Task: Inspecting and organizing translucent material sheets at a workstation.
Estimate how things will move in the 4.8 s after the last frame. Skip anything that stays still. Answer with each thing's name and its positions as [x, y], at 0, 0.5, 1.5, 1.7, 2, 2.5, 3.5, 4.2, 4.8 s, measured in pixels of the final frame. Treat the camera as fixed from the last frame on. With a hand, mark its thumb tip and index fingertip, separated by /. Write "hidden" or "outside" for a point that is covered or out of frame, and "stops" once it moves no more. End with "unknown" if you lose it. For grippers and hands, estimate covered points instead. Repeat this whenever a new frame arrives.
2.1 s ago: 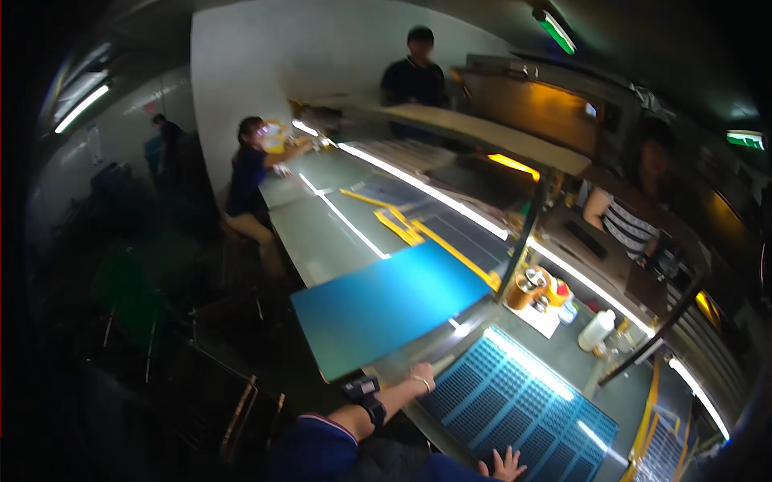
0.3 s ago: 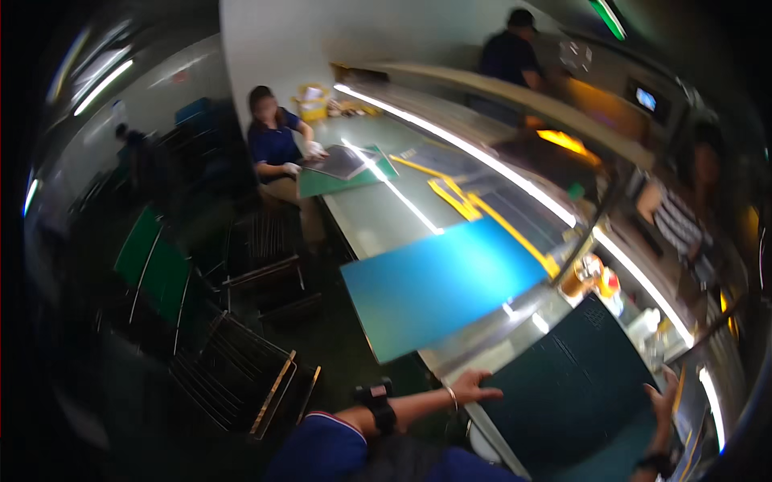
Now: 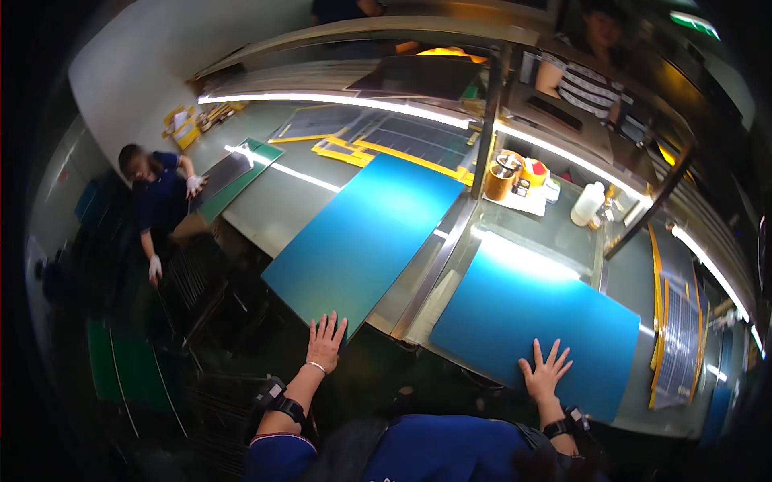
blue coated board: [364, 241] [301, 241] [420, 335] [459, 348] [569, 442] outside outside [587, 472] [587, 467]
black-patterned translucent film: hidden [300, 244] [424, 341] [438, 338] [472, 317] [494, 315] [473, 312] [470, 304] [470, 306]
left hand: [338, 351]/[340, 323] [182, 343]/[175, 331] [428, 401]/[425, 399] [421, 374]/[422, 376] [376, 295]/[374, 300] [415, 304]/[415, 305] [407, 309]/[407, 310] [399, 306]/[390, 308] [396, 307]/[388, 308]
right hand: [520, 366]/[538, 343] [438, 348]/[447, 327] [463, 375]/[454, 369] [480, 373]/[480, 357] outside/[566, 480] outside [551, 481]/outside [565, 472]/[576, 475] [564, 472]/[576, 471]

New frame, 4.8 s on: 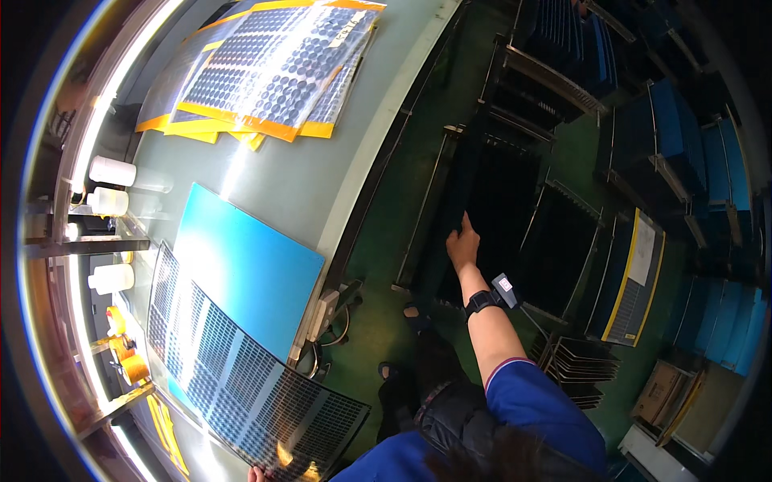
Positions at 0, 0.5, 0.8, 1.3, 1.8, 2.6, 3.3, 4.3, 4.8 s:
black-patterned translucent film: [244, 376] [244, 379] [197, 411] [219, 374] [274, 392] [237, 350] [227, 359] [231, 341] [221, 359]
left hand: [256, 468]/[262, 463] [255, 469]/[260, 464] outside outside [299, 468]/[304, 464] [265, 449]/[239, 433] [270, 455]/[243, 433] [275, 456]/[247, 437] [270, 442]/[250, 432]
right hand: [459, 233]/[464, 209] [450, 225]/[461, 203] [459, 239]/[478, 227] [361, 251]/[317, 288] [350, 283]/[347, 265] [307, 175]/[308, 163] [253, 212]/[260, 173] [230, 179]/[226, 168] [212, 177]/[216, 163]

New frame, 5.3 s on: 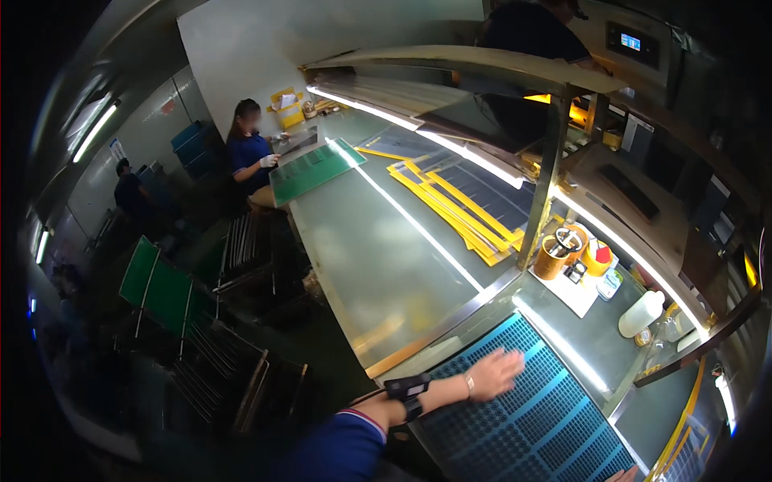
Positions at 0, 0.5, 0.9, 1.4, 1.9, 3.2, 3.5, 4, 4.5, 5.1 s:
black-patterned translucent film: [525, 416] [529, 423] [529, 426] [530, 426] [529, 424] [501, 462] [486, 460] [606, 471] hidden hidden
blue coated board: [525, 416] [525, 416] [525, 416] [525, 416] [525, 416] [500, 457] [485, 455] [605, 469] hidden hidden
left hand: [511, 385]/[523, 362] [520, 339]/[522, 317] [518, 333]/[520, 319] [517, 331]/[519, 318] [520, 332]/[519, 312] [373, 391]/[368, 373] [382, 364]/[376, 364] outside [460, 473]/[506, 435] [396, 275]/[405, 279]
right hand: [625, 468]/[633, 466] [625, 471]/[635, 466] outside outside outside outside outside outside unknown

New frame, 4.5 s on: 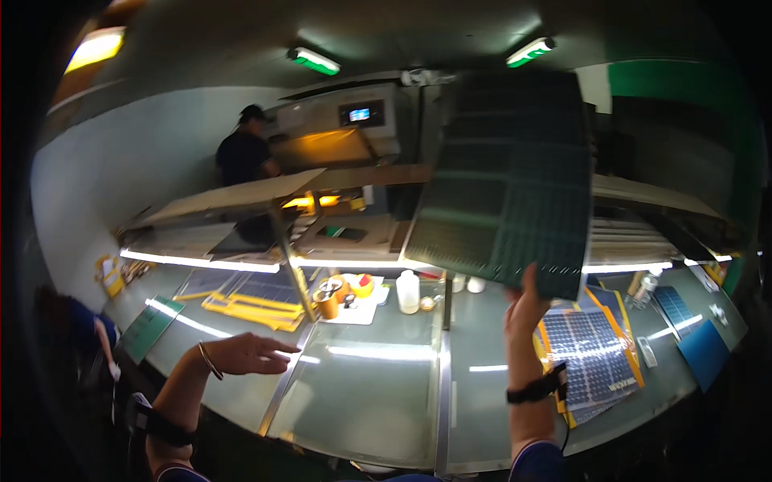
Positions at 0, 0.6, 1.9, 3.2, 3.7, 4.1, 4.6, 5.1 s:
stack of dark copper-edged panels: [247, 237] [247, 237] [208, 374] [166, 387] [166, 387] [166, 387] [225, 378] [233, 387]
dark copper-edged panel: hidden hidden hidden outside hidden [189, 352] [368, 412] [369, 412]
left hand: [286, 371]/[298, 351] [232, 347]/[240, 352] [200, 415]/[195, 415] outside unknown
right hand: [532, 268]/[542, 263] [455, 329]/[460, 322] [418, 365]/[423, 361] [353, 399]/[351, 386] [342, 411]/[343, 396] [221, 409]/[226, 399] [417, 453]/[409, 454] [414, 453]/[409, 455]

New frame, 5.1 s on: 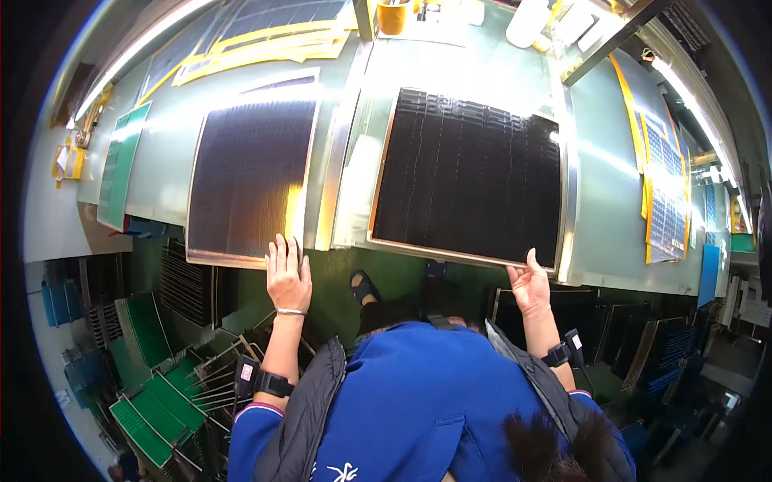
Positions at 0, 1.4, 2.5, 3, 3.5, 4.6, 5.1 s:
dark copper-edged panel: [470, 178] [634, 142] hidden hidden hidden [432, 184] [432, 184]
clear film with fine lines: [251, 181] [247, 185] [243, 180] [241, 180] [232, 194] [397, 198] [395, 187]
left hand: [304, 259]/[290, 237] [303, 273]/[290, 241] [311, 243]/[308, 238] [311, 235]/[304, 232] [272, 229]/[271, 225] [314, 249]/[340, 250] [342, 259]/[343, 241]
right hand: [534, 250]/[526, 250] [685, 210]/[681, 192] [300, 190]/[285, 177] [316, 199]/[280, 197] [302, 203]/[284, 199] [387, 289]/[369, 270] [487, 248]/[495, 229]

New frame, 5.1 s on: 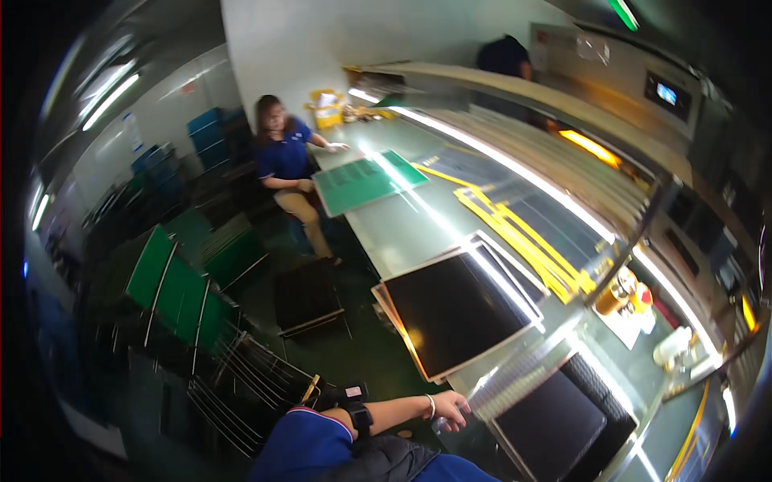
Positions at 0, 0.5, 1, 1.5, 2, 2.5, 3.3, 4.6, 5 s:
clear film with fine lines: [537, 410] [538, 405] [522, 377] [552, 407] [574, 426] stops
left hand: [464, 421]/[468, 412] [461, 404]/[476, 394] [449, 377]/[465, 362] [494, 391]/[509, 382] [547, 412]/[568, 393] [528, 407]/[540, 400] [500, 426]/[536, 406] [482, 422]/[519, 403] [481, 423]/[519, 405]
right hand: [543, 480]/[556, 472] [536, 481]/[542, 469] [552, 455]/[561, 438] [582, 462]/[590, 451] outside/[608, 480] outside/[606, 479] outside [626, 433]/[636, 421] [628, 434]/[633, 427]

